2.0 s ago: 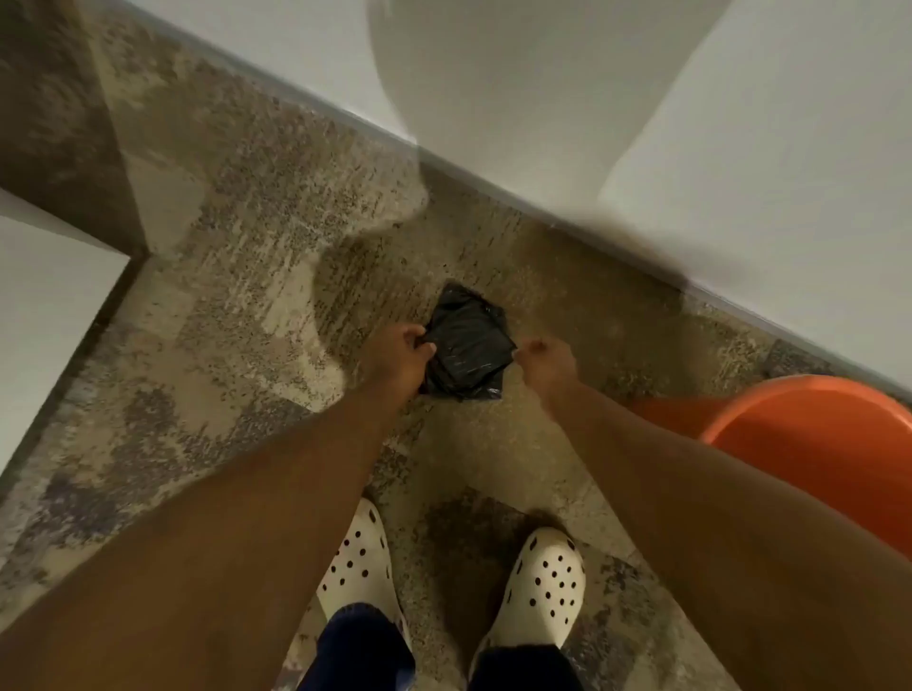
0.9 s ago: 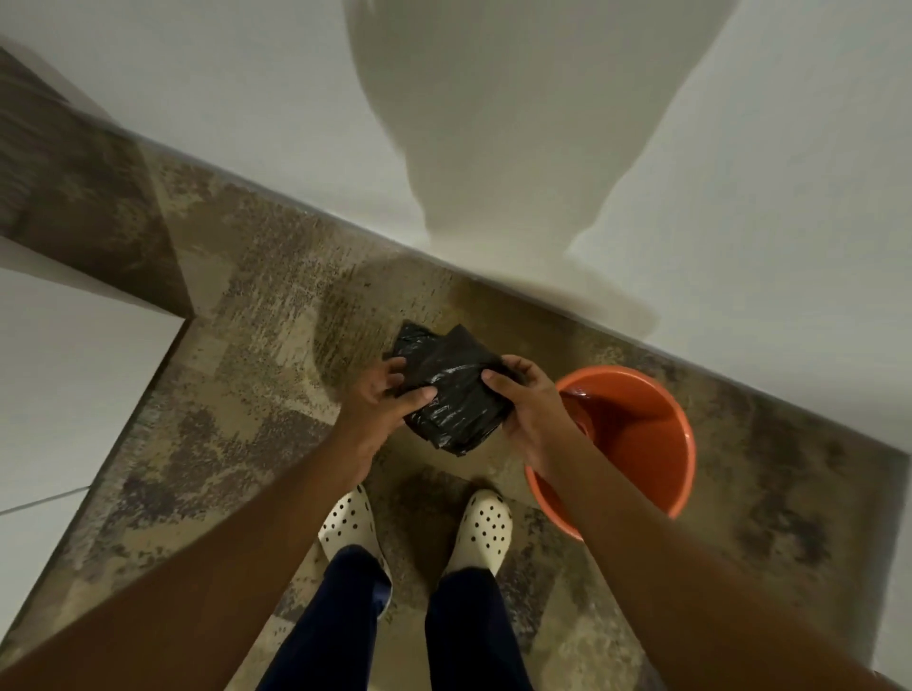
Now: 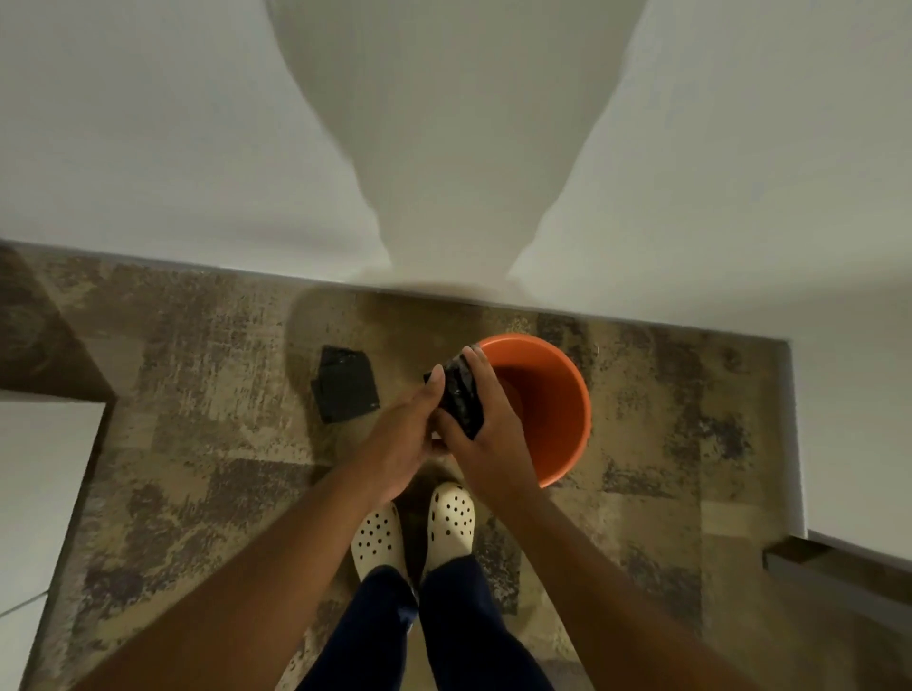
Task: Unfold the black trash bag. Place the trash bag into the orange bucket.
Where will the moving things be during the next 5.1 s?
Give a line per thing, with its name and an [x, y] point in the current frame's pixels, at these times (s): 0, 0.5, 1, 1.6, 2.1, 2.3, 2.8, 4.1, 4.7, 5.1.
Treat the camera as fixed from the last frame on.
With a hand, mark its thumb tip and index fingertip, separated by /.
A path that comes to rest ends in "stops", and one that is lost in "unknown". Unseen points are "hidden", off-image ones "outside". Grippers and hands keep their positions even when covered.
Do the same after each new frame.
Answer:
black trash bag: [457, 395] [507, 411] [546, 438] [575, 467] [556, 452] [549, 446] [559, 450] [554, 429] [501, 438] [487, 448]
left hand: [440, 369]/[464, 372] [429, 369]/[462, 383] [488, 391]/[472, 358] [562, 389]/[581, 385] [506, 387]/[526, 389] [483, 389]/[514, 403] [510, 427]/[533, 434] [568, 440]/[583, 430] [407, 431]/[396, 418] [387, 449]/[387, 440]
right hand: [435, 409]/[467, 347] [577, 393]/[569, 377] [617, 406]/[610, 393] [563, 412]/[553, 396] [597, 388]/[578, 373] [609, 386]/[586, 371] [627, 398]/[635, 351] [557, 447]/[563, 412] [661, 418]/[664, 405] [621, 420]/[623, 408]

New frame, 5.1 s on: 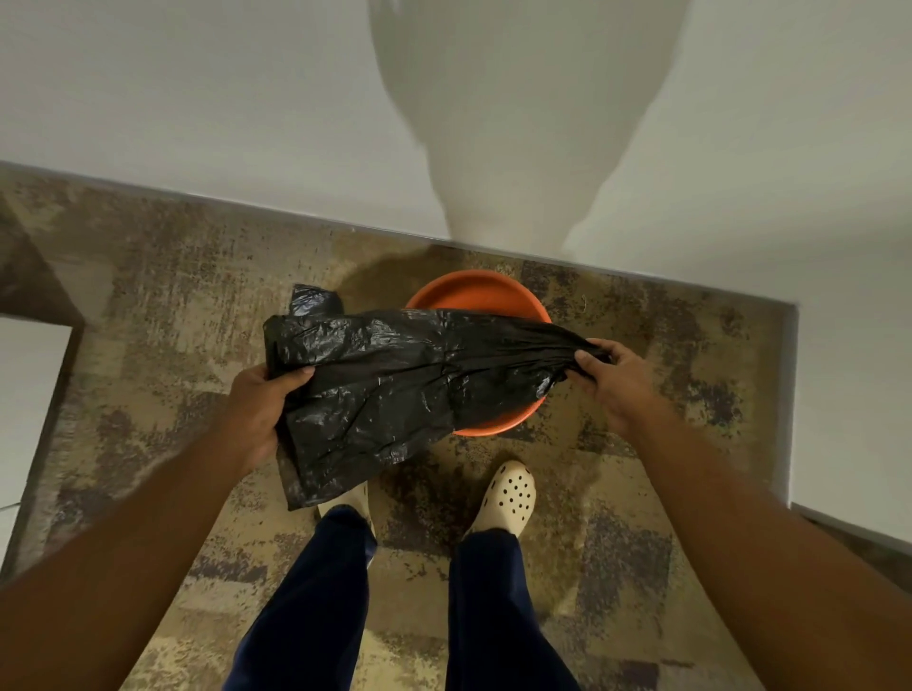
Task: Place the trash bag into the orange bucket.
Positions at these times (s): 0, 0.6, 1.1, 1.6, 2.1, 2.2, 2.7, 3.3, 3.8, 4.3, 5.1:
black trash bag: [425, 379] [410, 375] [475, 384] [479, 362] [463, 369] [461, 372] [465, 373] [484, 379] [472, 374] [475, 314] [475, 327]
left hand: [314, 372]/[316, 363] [396, 391]/[410, 372] [438, 379]/[434, 358] [465, 372]/[466, 368] [366, 345]/[368, 336] [368, 349]/[369, 337] [394, 327]/[399, 351] [453, 335]/[452, 355] [385, 309]/[382, 331] [397, 259]/[401, 278] [380, 343]/[389, 326]
right hand: [575, 359]/[581, 348] [429, 413]/[444, 386] [503, 392]/[499, 376] [490, 379]/[502, 386] [550, 385]/[555, 379] [557, 397]/[557, 390] [595, 393]/[582, 384] [543, 371]/[536, 358] [560, 339]/[558, 348] [546, 282]/[548, 288] [560, 365]/[560, 359]

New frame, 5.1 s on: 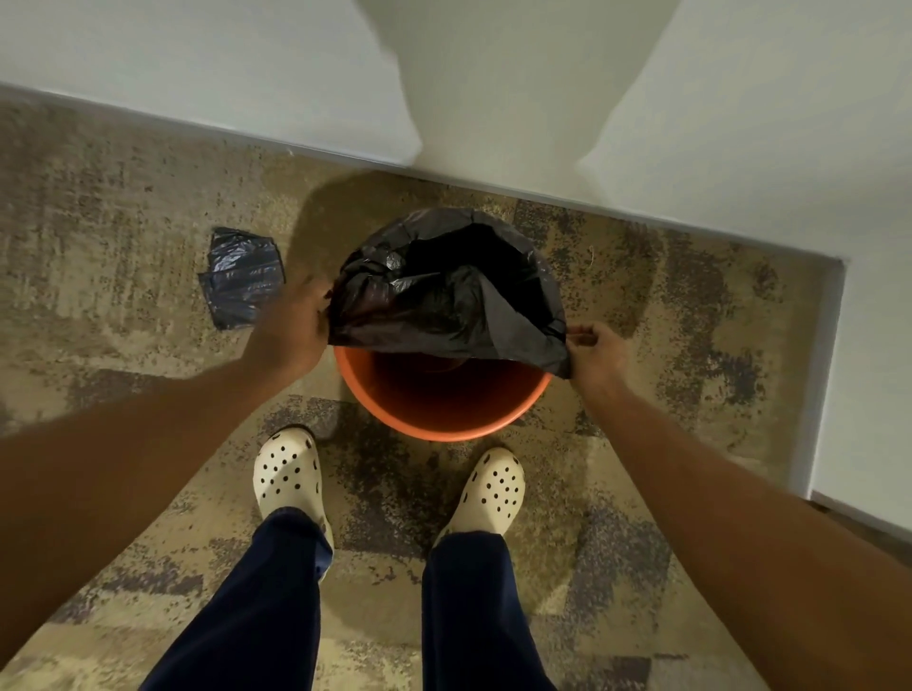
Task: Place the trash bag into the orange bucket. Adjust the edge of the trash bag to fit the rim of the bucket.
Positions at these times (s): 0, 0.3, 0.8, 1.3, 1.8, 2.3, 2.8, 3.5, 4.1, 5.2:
black trash bag: [450, 289] [449, 291] [448, 323] [448, 324] [449, 320] [452, 324] [449, 321] [455, 327] [446, 316] [450, 325]
left hand: [316, 313]/[329, 288] [345, 384]/[378, 328] [336, 439]/[357, 428] [343, 441]/[354, 417] [349, 418]/[353, 392] [338, 292]/[366, 312] [325, 266]/[332, 271] [423, 325]/[430, 302] [442, 386]/[440, 366] [357, 228]/[371, 273]
right hand: [566, 342]/[565, 334] [535, 383]/[549, 334] [537, 432]/[531, 418] [503, 454]/[483, 441] [547, 416]/[540, 405] [565, 324]/[555, 344] [578, 287]/[576, 272] [508, 309]/[501, 289] [456, 410]/[462, 391] [489, 208]/[497, 244]

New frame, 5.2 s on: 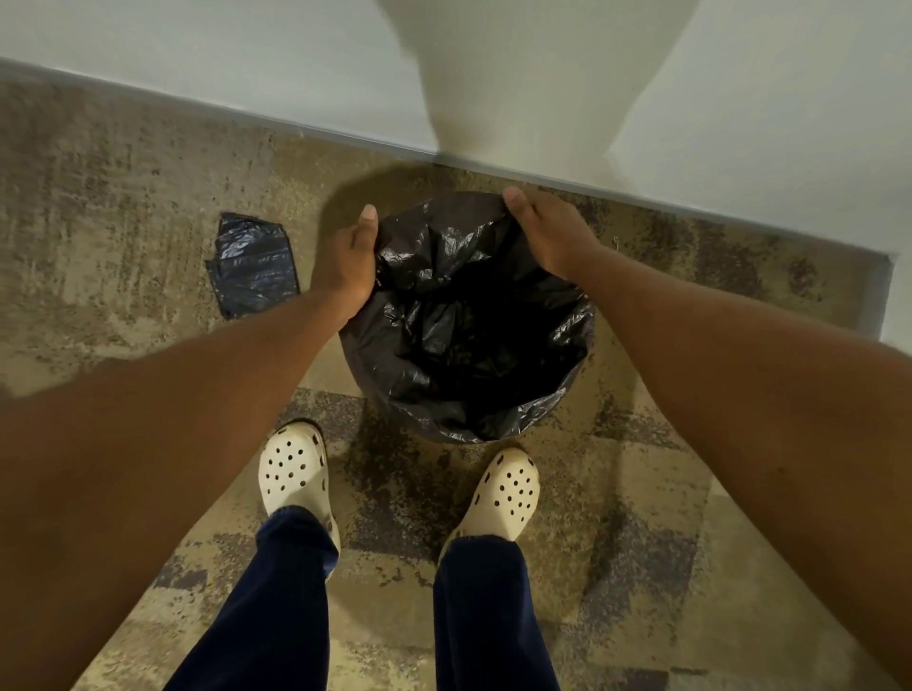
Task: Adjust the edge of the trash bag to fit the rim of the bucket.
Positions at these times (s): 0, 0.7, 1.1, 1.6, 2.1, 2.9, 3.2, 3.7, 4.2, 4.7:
black trash bag: [466, 316] [470, 321] [463, 313] [467, 325] [461, 324] [461, 309] [460, 314] [451, 313] [452, 300] [450, 301]
left hand: [368, 209]/[382, 258] [380, 229]/[381, 252] [361, 228]/[376, 258] [353, 308]/[374, 319] [355, 368]/[374, 360] [371, 384]/[404, 375] [356, 380]/[391, 364] [317, 341]/[355, 346] [446, 342]/[451, 322] [430, 373]/[442, 338]
right hand: [511, 189]/[518, 229] [555, 204]/[566, 246] [578, 244]/[564, 280] [611, 325]/[590, 340] [550, 406]/[531, 399] [516, 406]/[497, 404] [510, 407]/[476, 402] [544, 393]/[566, 380] [446, 380]/[448, 358] [448, 356]/[448, 350]

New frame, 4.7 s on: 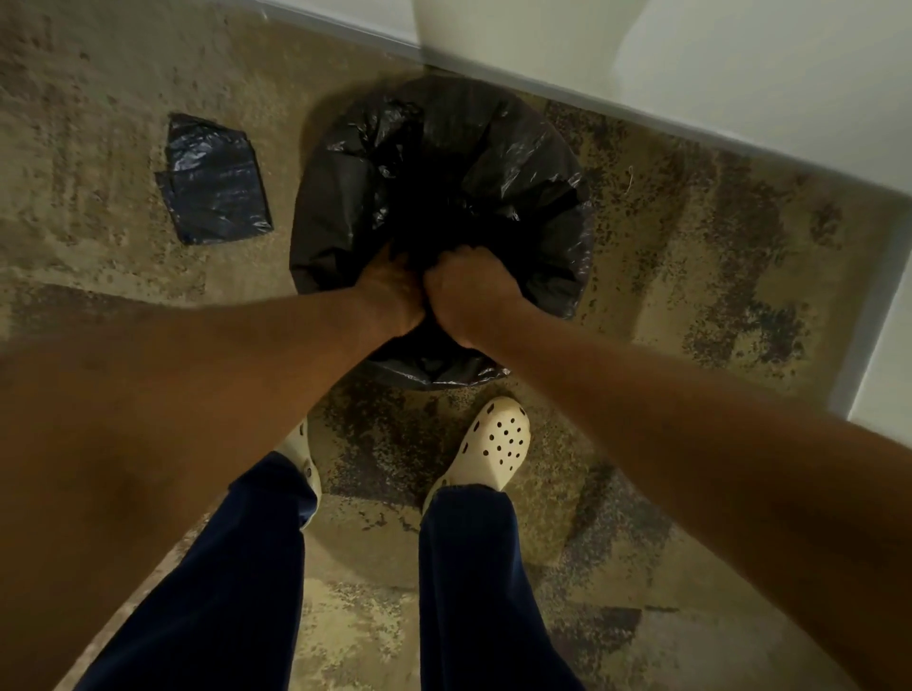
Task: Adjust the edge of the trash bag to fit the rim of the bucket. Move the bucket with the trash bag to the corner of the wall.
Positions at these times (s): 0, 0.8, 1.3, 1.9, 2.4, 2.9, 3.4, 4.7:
black trash bag: [442, 228] [444, 241] [438, 243] [442, 240] [445, 231] [442, 239] [449, 245] outside
orange bucket: [442, 234] [442, 234] [442, 234] [442, 234] [442, 234] [442, 234] [450, 250] outside
left hand: [417, 311]/[432, 273] [409, 288]/[407, 258] [446, 347]/[424, 313] [388, 297]/[384, 220] [421, 325]/[412, 296] [350, 267]/[349, 230] [319, 250]/[320, 241] [881, 242]/[875, 232]
right hand: [438, 291]/[439, 285] [470, 319]/[472, 271] [451, 187]/[440, 172] [468, 318]/[490, 221] [440, 321]/[449, 242] [501, 237]/[507, 174] [560, 301]/[568, 280] outside

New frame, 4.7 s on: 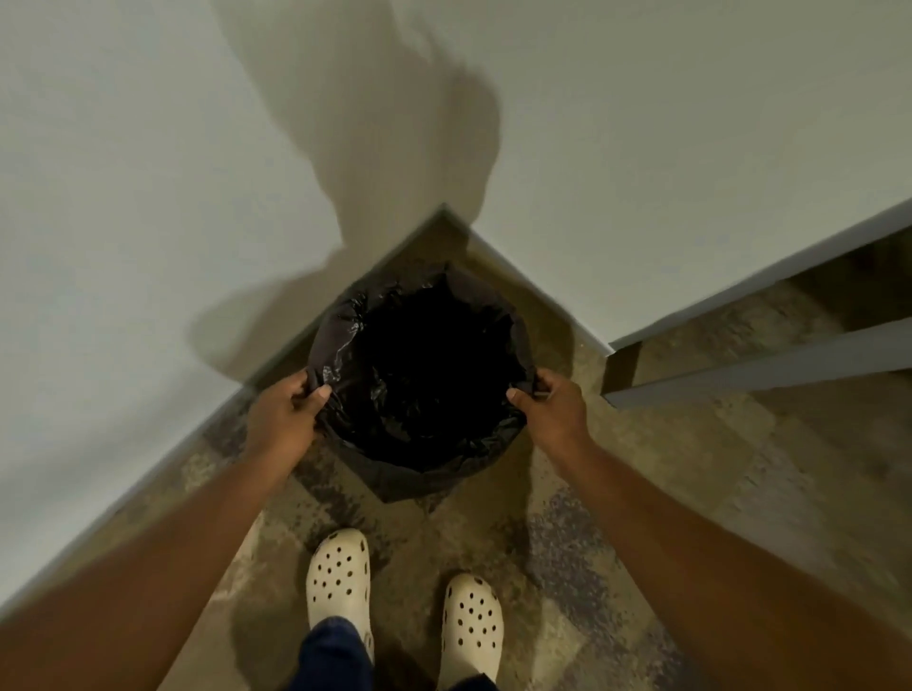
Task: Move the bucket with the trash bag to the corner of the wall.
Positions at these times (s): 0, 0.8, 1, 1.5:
black trash bag: [422, 379] [446, 342] [446, 339] [449, 333]
orange bucket: [422, 382] [445, 347] [446, 343] [448, 336]
left hand: [322, 389]/[326, 375] [366, 336]/[364, 327] [381, 354]/[362, 378] [389, 382]/[398, 391]
right hand: [508, 388]/[514, 373] [518, 368]/[529, 354] [516, 367]/[537, 355] [508, 408]/[520, 394]

